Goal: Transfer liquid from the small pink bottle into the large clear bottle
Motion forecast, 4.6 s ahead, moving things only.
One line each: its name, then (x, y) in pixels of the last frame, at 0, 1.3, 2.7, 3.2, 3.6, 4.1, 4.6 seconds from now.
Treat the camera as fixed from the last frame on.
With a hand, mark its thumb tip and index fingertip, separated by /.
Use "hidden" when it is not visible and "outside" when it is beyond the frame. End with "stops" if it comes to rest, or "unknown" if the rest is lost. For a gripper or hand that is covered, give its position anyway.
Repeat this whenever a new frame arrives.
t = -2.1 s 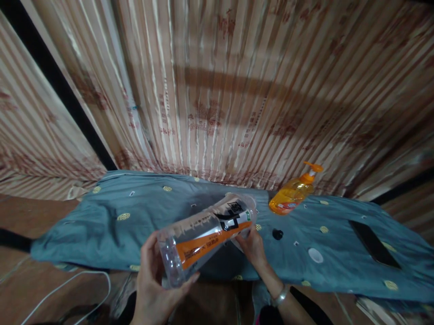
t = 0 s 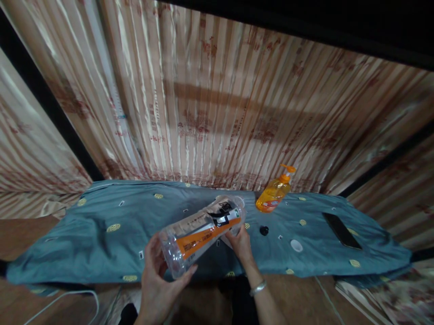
left hand: (193, 258)/(163, 234) (193, 258)/(161, 236) (195, 263)/(159, 239) (192, 265)/(157, 241) (187, 265)/(156, 241) (188, 264)/(155, 241) (190, 268)/(155, 242)

